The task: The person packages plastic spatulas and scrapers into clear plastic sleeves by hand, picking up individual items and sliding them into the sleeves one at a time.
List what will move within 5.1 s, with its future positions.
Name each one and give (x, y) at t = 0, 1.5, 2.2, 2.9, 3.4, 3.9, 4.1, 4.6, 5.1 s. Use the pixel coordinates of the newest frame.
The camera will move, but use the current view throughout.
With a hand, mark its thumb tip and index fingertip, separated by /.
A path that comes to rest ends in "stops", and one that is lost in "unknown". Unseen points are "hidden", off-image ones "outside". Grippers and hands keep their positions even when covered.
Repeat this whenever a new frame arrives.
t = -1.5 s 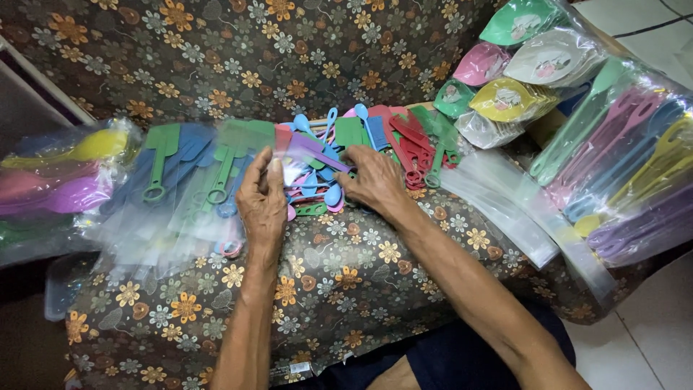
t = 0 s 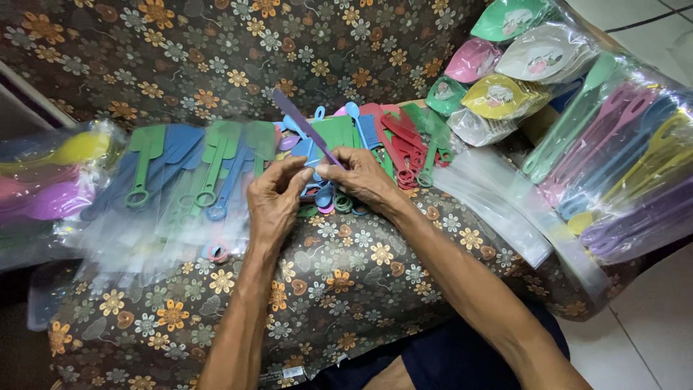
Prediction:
purple plastic spatula: (307, 129) (322, 123) (321, 131) (318, 126) (310, 127) (310, 128) (310, 128) (319, 136) (320, 127)
left hand: (310, 172)/(304, 155) (321, 184)/(304, 150) (325, 186)/(306, 150) (318, 187)/(304, 155) (315, 184)/(298, 154) (315, 185)/(297, 155) (316, 184)/(297, 153) (324, 187)/(305, 148) (314, 175)/(299, 147)

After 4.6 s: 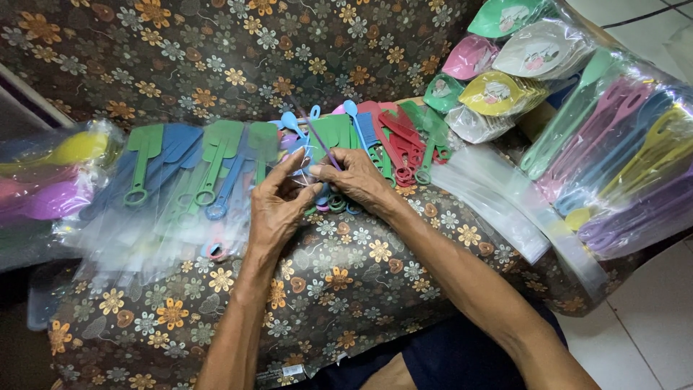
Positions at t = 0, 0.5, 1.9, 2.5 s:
clear plastic sleeve: (302, 172) (302, 165) (296, 171) (283, 150)
left hand: (321, 186)/(301, 148) (310, 173)/(295, 146) (321, 186)/(300, 152) (306, 174)/(297, 153)

